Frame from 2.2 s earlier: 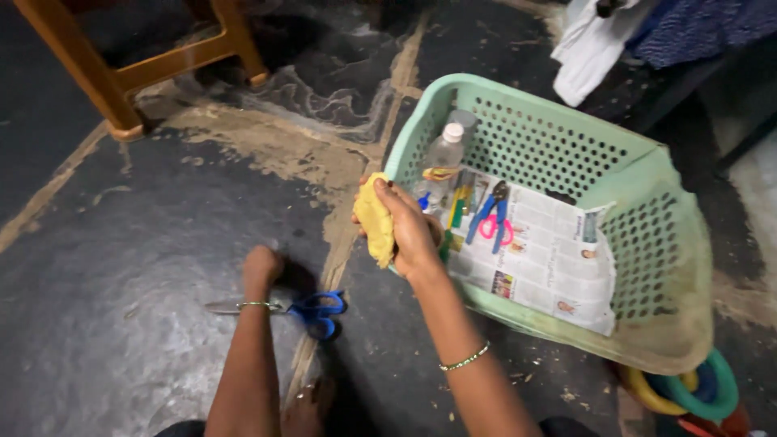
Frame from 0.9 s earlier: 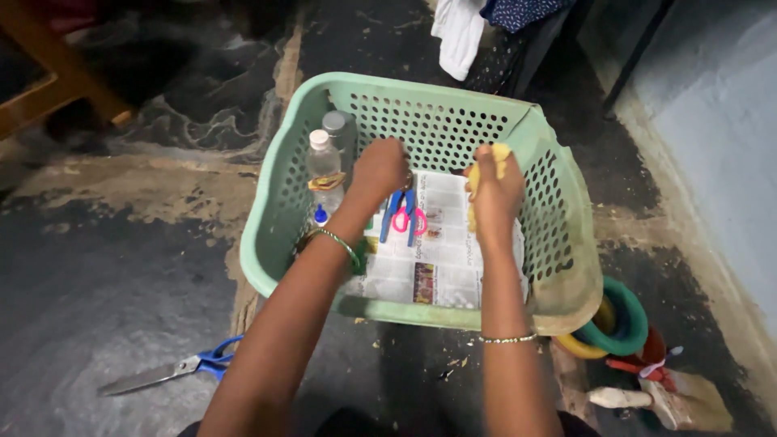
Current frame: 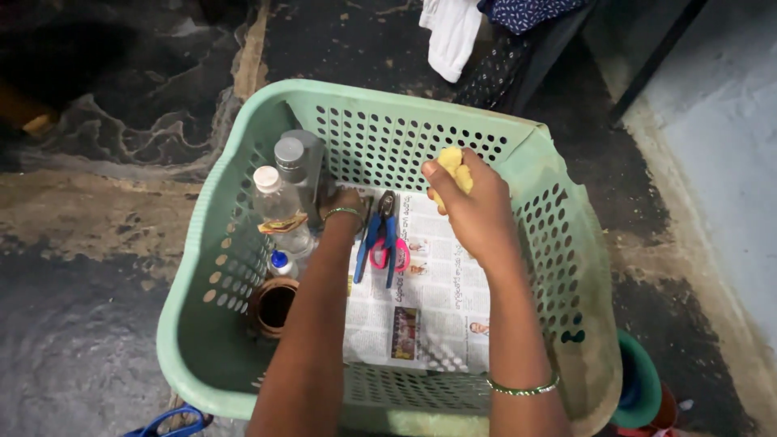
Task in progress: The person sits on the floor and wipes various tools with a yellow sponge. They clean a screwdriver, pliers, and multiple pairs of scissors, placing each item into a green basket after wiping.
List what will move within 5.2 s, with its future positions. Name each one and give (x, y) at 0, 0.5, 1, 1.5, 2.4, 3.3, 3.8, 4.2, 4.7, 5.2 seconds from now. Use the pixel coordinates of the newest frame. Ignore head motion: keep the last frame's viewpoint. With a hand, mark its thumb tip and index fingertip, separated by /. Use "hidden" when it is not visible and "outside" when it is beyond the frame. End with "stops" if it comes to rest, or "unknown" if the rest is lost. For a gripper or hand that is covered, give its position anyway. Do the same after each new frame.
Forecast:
yellow sponge: (452, 172) (428, 183) outside (123, 420) (286, 359) (714, 231) (719, 272) (555, 301) (565, 307) (532, 299)
large blue-handled scissors: (164, 426) (164, 426) (164, 426) outside (247, 209) (546, 271) (538, 409) (503, 338) (517, 303) (512, 229)
left hand: (365, 201)/(354, 202) (398, 215)/(384, 203) outside outside (257, 296)/(272, 264) (537, 366)/(512, 337) outside (523, 420)/(536, 403) (497, 411)/(504, 348) (486, 375)/(482, 319)
right hand: (428, 166)/(432, 174) (397, 173)/(400, 175) outside/(74, 433) outside (242, 370)/(259, 327) (605, 195)/(678, 190) outside/(704, 296) (495, 297)/(510, 272) (626, 243)/(575, 220) (488, 322)/(578, 257)

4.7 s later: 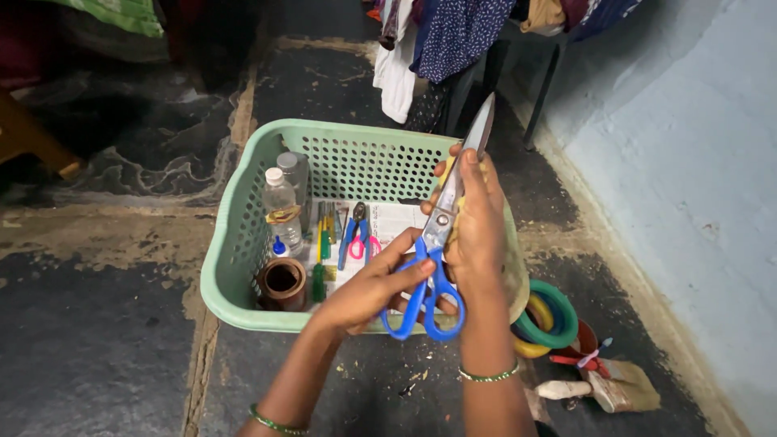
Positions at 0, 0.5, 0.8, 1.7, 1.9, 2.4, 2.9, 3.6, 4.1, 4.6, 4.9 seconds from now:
yellow sponge: (452, 200) (430, 190) (503, 117) (381, 212) (384, 212) (358, 230) (405, 220) (377, 230) (340, 264) (388, 197) (389, 230)
large blue-handled scissors: (439, 225) (432, 181) (446, 244) (379, 179) (375, 178) (349, 178) (346, 175) (361, 198) (320, 189) (364, 201) (369, 194)
left hand: (423, 269)/(429, 242) (419, 258)/(416, 229) (445, 277)/(437, 246) (391, 223)/(388, 202) (360, 214)/(387, 201) (325, 196)/(357, 182) (367, 201)/(364, 182) (333, 204)/(391, 201) (302, 193)/(351, 161) (357, 206)/(386, 197) (370, 213)/(401, 185)
right hand: (468, 155)/(451, 154) (411, 210)/(445, 161) (478, 108)/(506, 95) (383, 224)/(381, 197) (370, 226)/(364, 185) (354, 240)/(351, 214) (395, 213)/(404, 199) (368, 228)/(372, 216) (326, 258)/(337, 240) (378, 195)/(389, 190) (381, 228)/(391, 221)

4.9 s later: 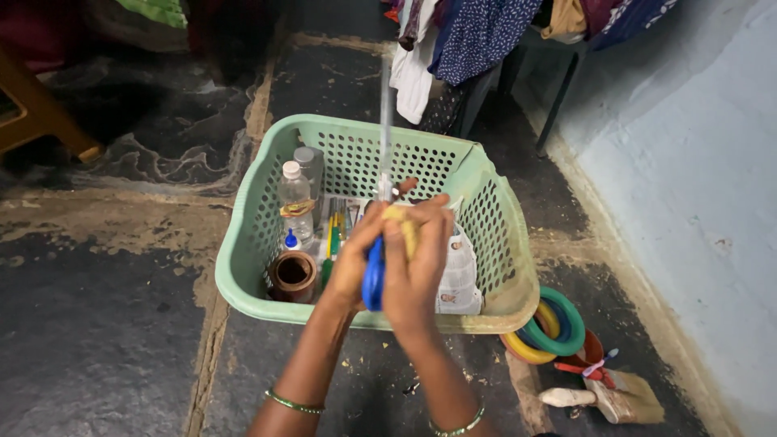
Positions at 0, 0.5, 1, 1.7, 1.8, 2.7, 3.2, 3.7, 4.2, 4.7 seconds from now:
yellow sponge: (402, 226) (514, 139) (492, 171) (499, 142) (533, 122) (418, 186) (414, 260) (404, 272) (401, 274) (404, 264)
large blue-handled scissors: (384, 189) (432, 240) (436, 231) (445, 227) (450, 229) (403, 161) (389, 245) (384, 255) stops
left hand: (383, 208)/(415, 182) (442, 273)/(431, 237) (438, 267)/(417, 255) (430, 289)/(416, 253) (433, 292)/(419, 252) (395, 181)/(386, 182) (385, 257)/(385, 258) (381, 265)/(381, 263) (376, 261)/(373, 260) (363, 251)/(353, 247)
right hand: (394, 223)/(405, 217) (483, 126)/(521, 115) (457, 178)/(491, 148) (483, 144)/(513, 113) (517, 112)/(532, 96) (403, 208)/(403, 199) (403, 268)/(410, 263) (389, 277)/(395, 276) (386, 274)/(392, 271) (387, 270)/(389, 257)

